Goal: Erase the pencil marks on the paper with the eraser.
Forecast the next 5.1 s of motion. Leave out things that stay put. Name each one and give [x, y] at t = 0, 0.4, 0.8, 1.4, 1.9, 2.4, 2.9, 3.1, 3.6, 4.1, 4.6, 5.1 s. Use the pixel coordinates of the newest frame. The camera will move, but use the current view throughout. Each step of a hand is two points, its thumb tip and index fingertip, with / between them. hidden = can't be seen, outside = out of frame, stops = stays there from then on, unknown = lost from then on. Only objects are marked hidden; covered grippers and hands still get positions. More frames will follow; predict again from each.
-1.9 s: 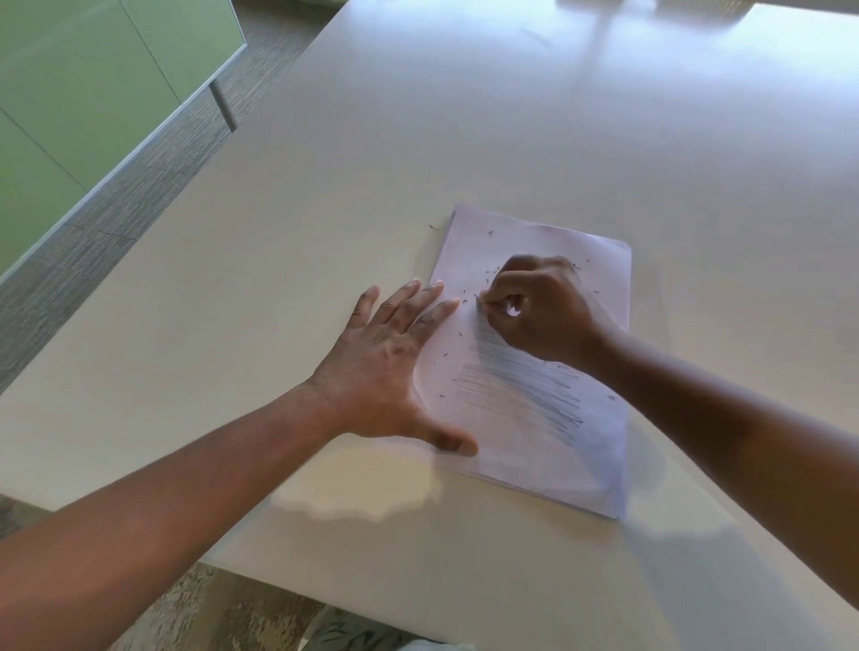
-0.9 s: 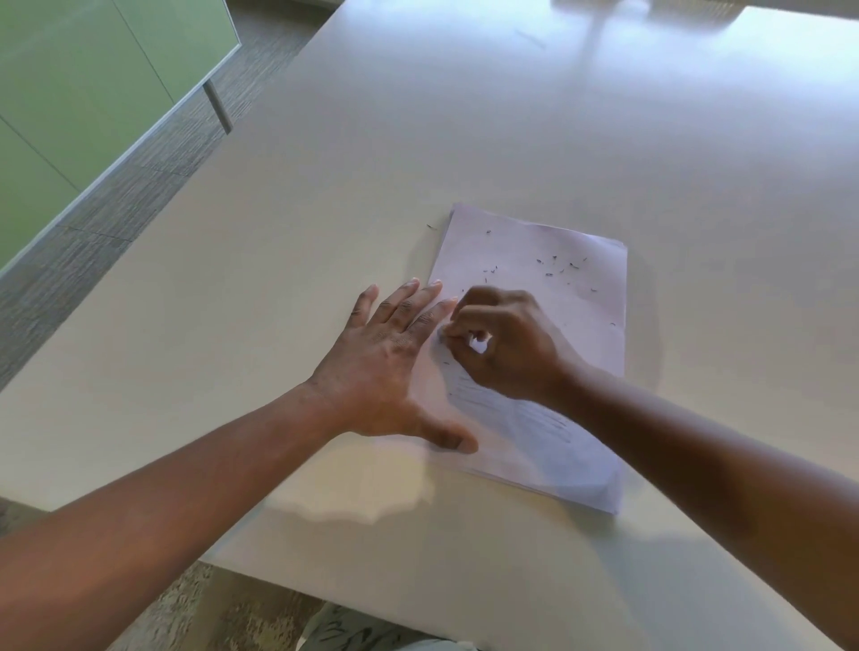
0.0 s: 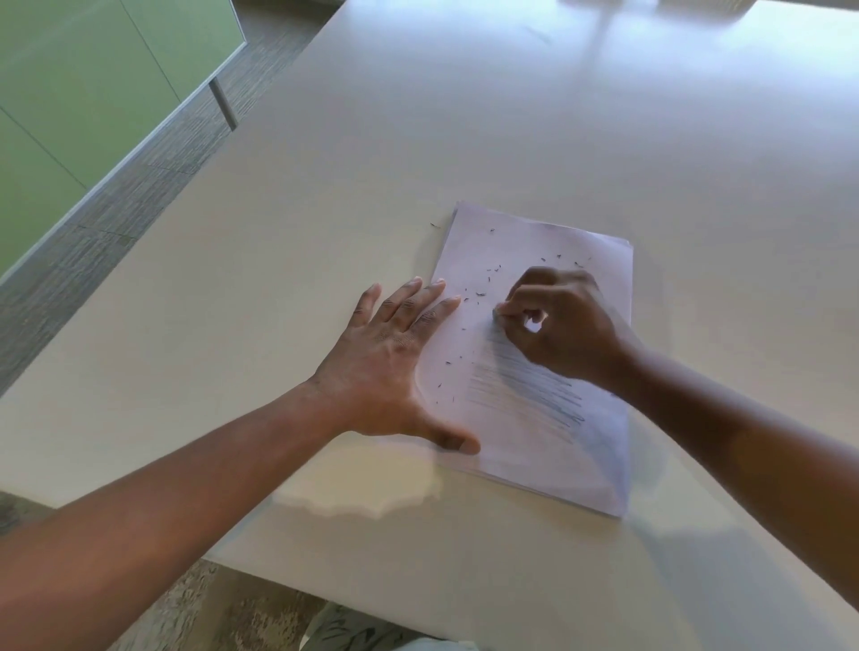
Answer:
small eraser: [498, 314] [490, 315] [467, 360] [492, 307] [474, 328] [447, 365] [478, 313] stops
left hand: [474, 444]/[453, 291] [474, 443]/[454, 290] [474, 442]/[452, 290] [475, 443]/[453, 289] [475, 444]/[454, 290] [475, 440]/[452, 289] [476, 443]/[450, 288] [475, 442]/[451, 287] [476, 440]/[453, 285] [477, 443]/[457, 287] [498, 435]/[473, 291] [515, 434]/[478, 285]
right hand: [506, 314]/[503, 324] [498, 318]/[496, 326] [478, 361]/[477, 371] [499, 304]/[496, 315] [483, 328]/[479, 336] [461, 366]/[456, 374] [481, 310]/[480, 314] [482, 304]/[482, 312] [486, 303]/[481, 307] [482, 300]/[479, 298] [489, 305]/[480, 311] [488, 308]/[482, 307]

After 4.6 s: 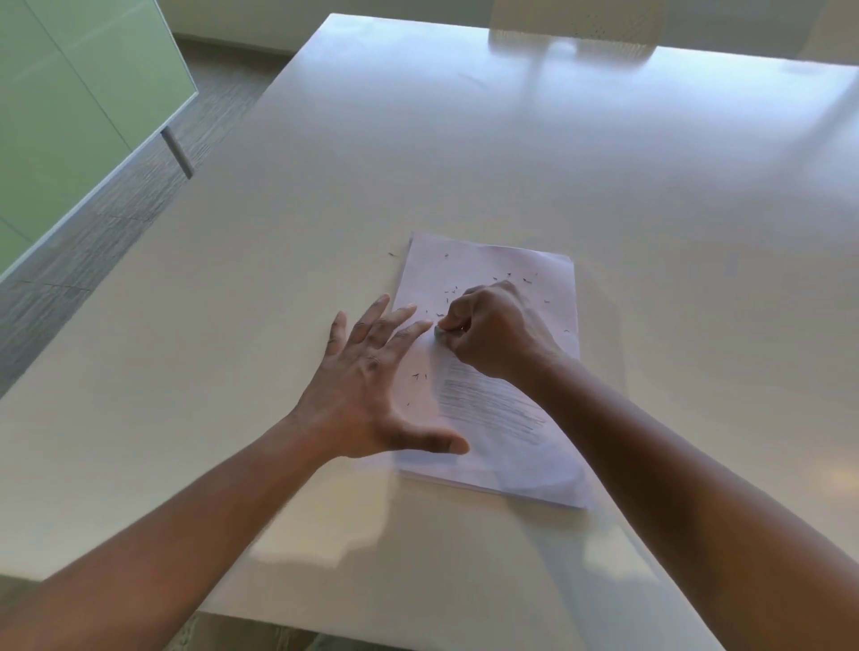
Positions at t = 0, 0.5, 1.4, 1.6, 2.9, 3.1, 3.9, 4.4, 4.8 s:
small eraser: [440, 332] [441, 332] [451, 378] [457, 357] [453, 366] [445, 411] [457, 356] [453, 395] [467, 360]
right hand: [448, 324]/[441, 331] [447, 326]/[442, 327] [469, 380]/[462, 390] [468, 360]/[465, 368] [463, 369]/[455, 374] [458, 411]/[456, 418] [467, 357]/[460, 364] [463, 394]/[459, 400] [474, 362]/[470, 369]

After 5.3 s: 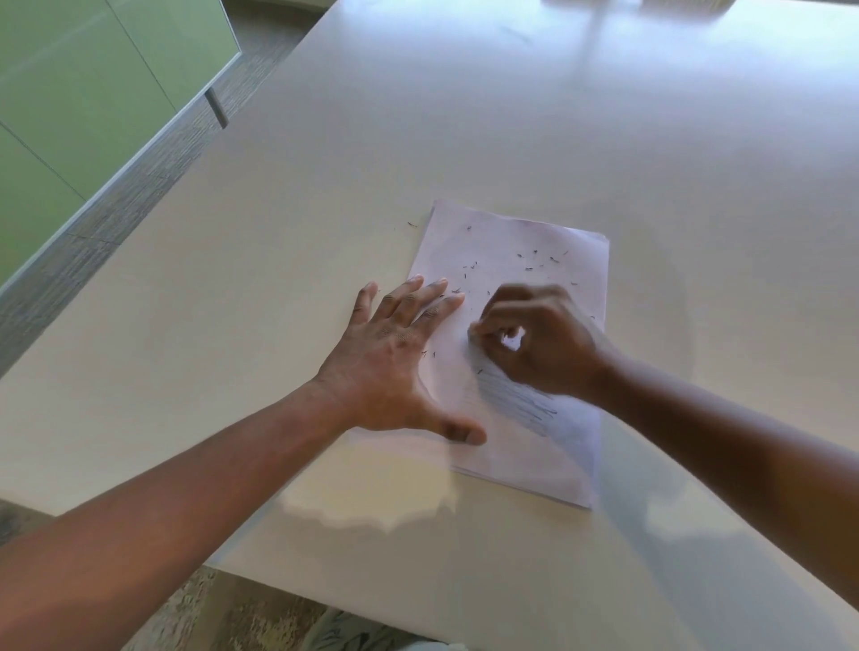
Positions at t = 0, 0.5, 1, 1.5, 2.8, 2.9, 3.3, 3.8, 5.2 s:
small eraser: [474, 333] [460, 342] [436, 368] [460, 350] [504, 305] [496, 315] [502, 305] [492, 312] [495, 316]
left hand: [483, 435]/[458, 289] [484, 433]/[460, 288] [481, 434]/[459, 289] [483, 434]/[460, 289] [485, 435]/[461, 289] [486, 436]/[461, 289] [485, 435]/[460, 288] [483, 435]/[460, 289] [514, 445]/[486, 288]
right hand: [483, 337]/[477, 342] [475, 344]/[468, 353] [454, 375]/[451, 385] [475, 353]/[468, 361] [512, 302]/[506, 313] [507, 314]/[500, 324] [509, 300]/[508, 313] [500, 312]/[498, 322] [500, 314]/[492, 319]

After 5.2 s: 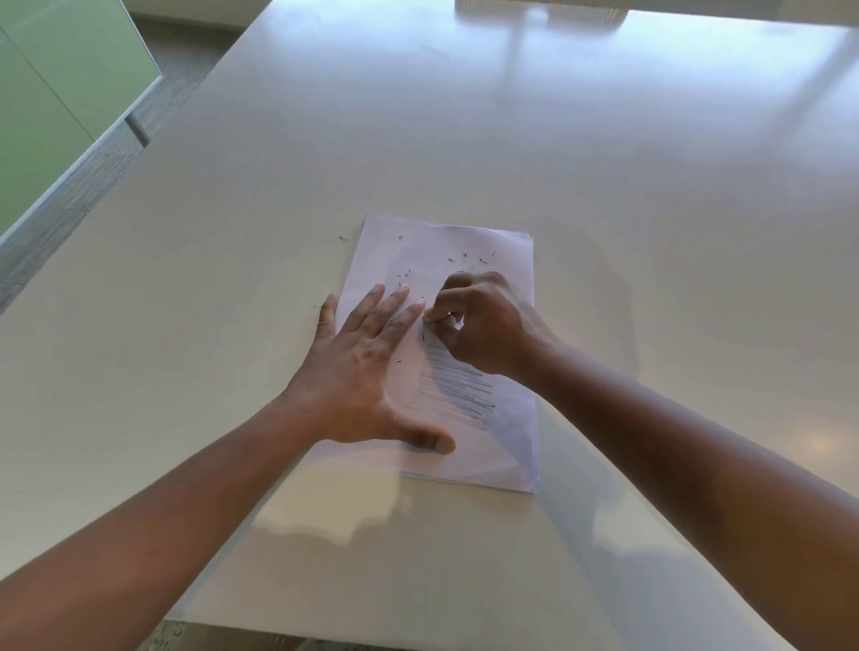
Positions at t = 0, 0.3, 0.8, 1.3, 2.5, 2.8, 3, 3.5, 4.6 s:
small eraser: [428, 319] [424, 329] [408, 389] [423, 411] [418, 372] [413, 377] [414, 386] [412, 414] [436, 322]
right hand: [433, 317]/[426, 323] [434, 325]/[422, 333] [418, 389]/[416, 398] [435, 397]/[434, 413] [433, 368]/[425, 379] [425, 376]/[421, 383] [428, 382]/[425, 391] [422, 413]/[423, 419] [445, 318]/[445, 327]

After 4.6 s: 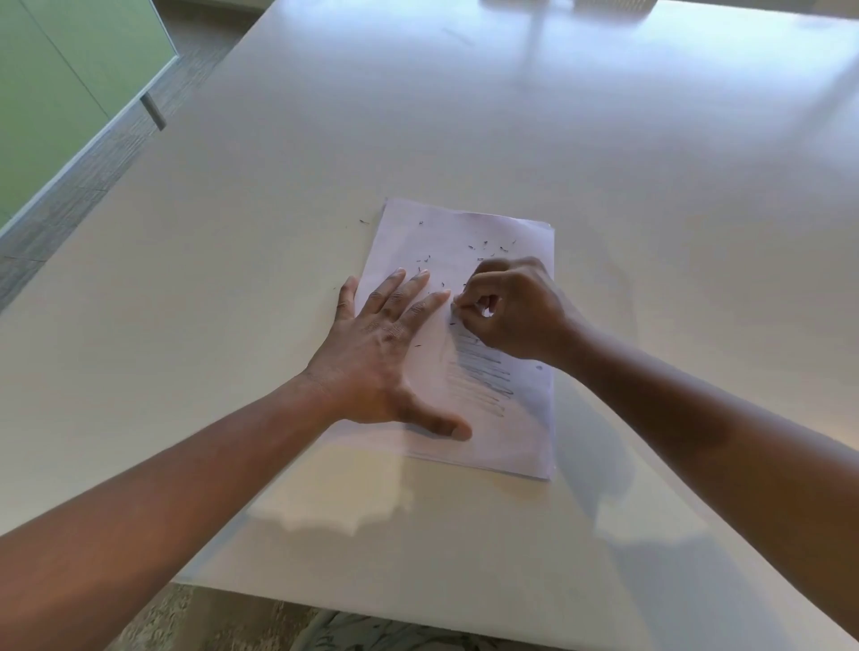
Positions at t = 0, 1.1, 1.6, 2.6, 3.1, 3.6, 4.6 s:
small eraser: [456, 307] [430, 355] [468, 302] [473, 303] [462, 324] [463, 305] [474, 316]
left hand: [465, 429]/[443, 284] [467, 428]/[430, 276] [466, 427]/[430, 276] [490, 418]/[469, 273] [486, 423]/[466, 273] [488, 423]/[467, 272] [487, 422]/[477, 277]
right hand: [465, 304]/[465, 313] [442, 354]/[440, 360] [475, 299]/[475, 303] [480, 302]/[475, 303] [477, 323]/[474, 334] [473, 308]/[472, 315] [482, 316]/[483, 325]

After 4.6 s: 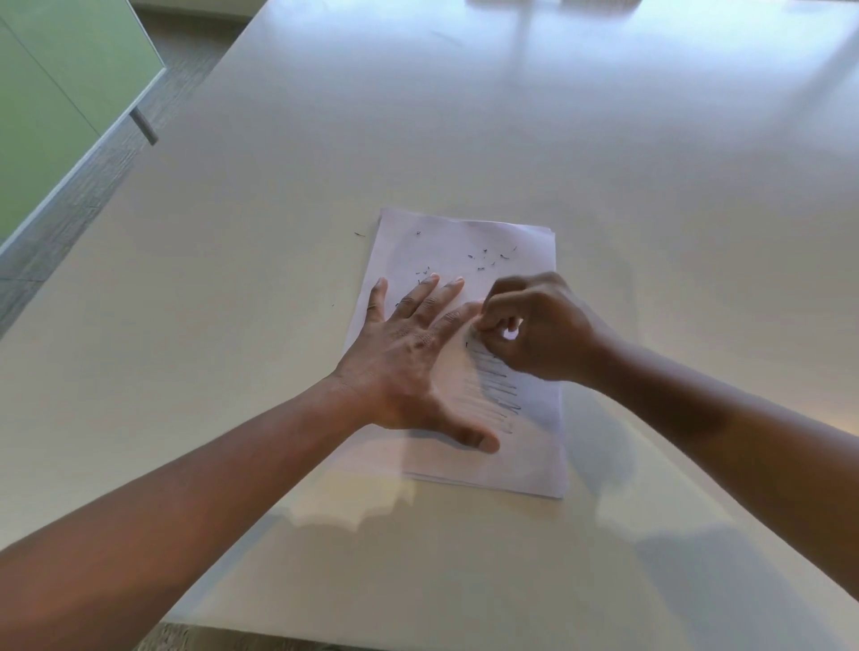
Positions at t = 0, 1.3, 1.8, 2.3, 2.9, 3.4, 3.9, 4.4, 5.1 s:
small eraser: [476, 329] [490, 322] [490, 302] [485, 330] [475, 398] [480, 378] [497, 348] [484, 340] [470, 353]
right hand: [485, 328]/[487, 338] [500, 326]/[496, 334] [497, 300]/[499, 310] [491, 332]/[488, 339] [489, 403]/[489, 413] [496, 384]/[494, 394] [508, 352]/[507, 362] [494, 342]/[493, 351] [481, 350]/[473, 360]

